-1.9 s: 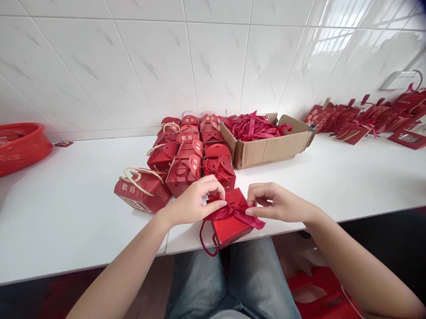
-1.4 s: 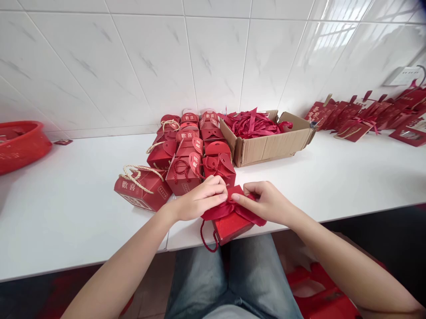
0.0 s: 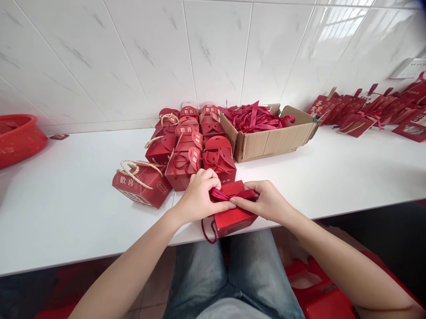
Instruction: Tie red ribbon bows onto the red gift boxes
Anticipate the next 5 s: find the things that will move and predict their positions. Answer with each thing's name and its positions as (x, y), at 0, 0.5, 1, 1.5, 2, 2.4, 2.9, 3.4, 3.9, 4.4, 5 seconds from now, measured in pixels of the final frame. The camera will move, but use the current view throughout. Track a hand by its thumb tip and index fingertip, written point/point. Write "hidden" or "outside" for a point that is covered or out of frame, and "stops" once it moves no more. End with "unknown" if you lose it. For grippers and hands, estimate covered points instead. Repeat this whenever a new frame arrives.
red gift box with ribbon bow and red cord: (232, 210) (231, 209) (231, 205) (235, 207) (237, 207) (239, 204) (240, 205) (334, 161) (372, 144) stops
red gift box with gold rope handles: (141, 185) (141, 185) (141, 185) (141, 185) (141, 185) (141, 185) (141, 185) (141, 185) (142, 185) (190, 217) (228, 209)
left hand: (234, 204)/(214, 196) (235, 205)/(213, 194) (237, 199)/(216, 197) (240, 197)/(215, 195) (238, 196)/(217, 198) (223, 187)/(222, 183) (217, 221)/(216, 212) (162, 209)/(147, 200) (154, 193)/(105, 175) (183, 243)/(178, 207) (184, 226)/(195, 237)
right hand: (232, 200)/(236, 202) (240, 189)/(256, 202) (239, 192)/(253, 201) (244, 190)/(261, 201) (247, 189)/(264, 200) (262, 180)/(257, 184) (252, 229)/(257, 177) (320, 190)/(375, 183) (313, 191)/(338, 182) (285, 192)/(287, 180) (248, 192)/(245, 200)

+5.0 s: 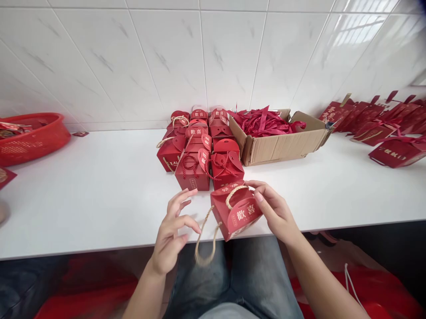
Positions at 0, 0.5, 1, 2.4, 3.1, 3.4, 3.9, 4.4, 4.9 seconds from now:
red gift box with gold rope handles: (236, 210) (237, 210) (236, 209) (244, 212) (243, 215) (245, 225) (243, 222) (241, 215) (230, 209)
left hand: (191, 224)/(201, 235) (222, 206)/(224, 188) (229, 216)/(222, 186) (251, 239)/(227, 175) (226, 234)/(232, 189) (227, 250)/(234, 199) (236, 252)/(229, 190) (239, 262)/(229, 214) (215, 204)/(219, 195)
right hand: (256, 194)/(253, 203) (264, 192)/(252, 182) (267, 190)/(263, 178) (261, 201)/(266, 198) (271, 212)/(259, 198) (276, 221)/(262, 198) (266, 219)/(256, 189) (257, 204)/(252, 186) (250, 206)/(243, 201)

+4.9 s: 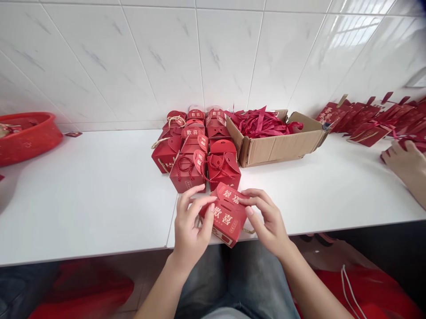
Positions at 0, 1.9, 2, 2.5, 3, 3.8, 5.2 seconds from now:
red satin ribbon: hidden (282, 185) (265, 200) (263, 197) (262, 195) (247, 198) (234, 212)
left hand: (211, 208)/(214, 198) (221, 218)/(224, 199) (221, 213)/(227, 201) (225, 211)/(229, 198) (224, 211)/(230, 196) (223, 202)/(228, 198) (195, 207)/(184, 194)
right hand: (246, 209)/(239, 204) (275, 183)/(274, 184) (261, 187)/(264, 188) (255, 187)/(261, 187) (257, 182)/(262, 183) (238, 189)/(242, 189) (216, 203)/(223, 215)

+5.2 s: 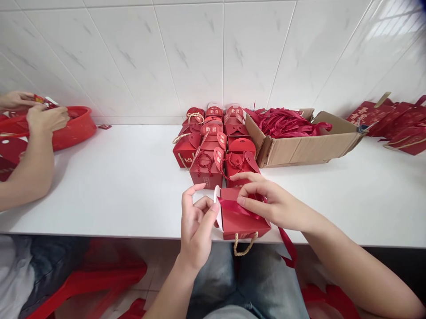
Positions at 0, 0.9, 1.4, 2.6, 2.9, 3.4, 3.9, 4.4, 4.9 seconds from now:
red gift box with gold rope handles: (242, 215) (242, 216) (246, 213) (246, 216) (246, 220) (255, 234) (256, 243) (259, 245) (259, 235)
red satin ribbon: (256, 211) (252, 213) (242, 199) (225, 197) (230, 201) (245, 207) (256, 212) (253, 209) (254, 203)
left hand: (217, 202)/(206, 188) (220, 203)/(210, 190) (207, 186)/(207, 199) (103, 78)/(124, 103) (94, 26)/(112, 61) outside/(153, 31) (228, 10)/(220, 66) (245, 76)/(239, 65) (251, 93)/(246, 79)
right hand: (239, 200)/(245, 213) (231, 200)/(236, 209) (294, 211)/(282, 224) (287, 241)/(271, 225) (304, 217)/(300, 220) (322, 172)/(324, 181) (310, 143)/(310, 156) (301, 124)/(300, 136) (315, 120)/(312, 125)

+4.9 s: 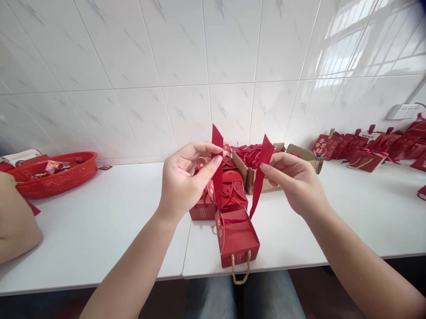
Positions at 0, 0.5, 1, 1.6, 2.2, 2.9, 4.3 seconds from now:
red satin ribbon: (235, 220) (235, 218) (236, 219) (238, 191) (242, 185) (238, 184) (239, 178)
left hand: (225, 159)/(222, 154) (231, 157)/(210, 136) (231, 160)/(211, 143) (244, 162)/(228, 141) (235, 167)/(233, 181) (227, 172)/(238, 173) (222, 174)/(225, 174)
right hand: (263, 167)/(264, 168) (259, 162)/(257, 161) (262, 159)/(261, 157) (243, 159)/(244, 171) (238, 164)/(239, 169) (244, 170)/(239, 176) (260, 168)/(256, 169)

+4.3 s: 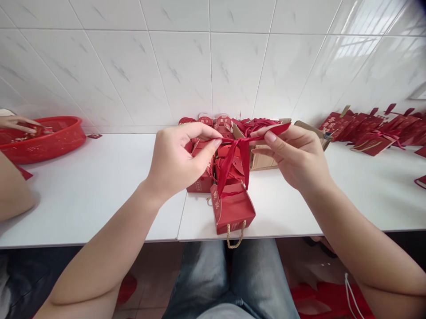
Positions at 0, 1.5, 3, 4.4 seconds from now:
red satin ribbon: (238, 146) (231, 198) (229, 198) (234, 200)
left hand: (218, 141)/(222, 142) (161, 211)/(159, 218) (228, 205)/(228, 192) (214, 198)/(209, 213)
right hand: (266, 135)/(260, 137) (298, 199)/(297, 203) (238, 209)/(228, 187) (249, 195)/(260, 209)

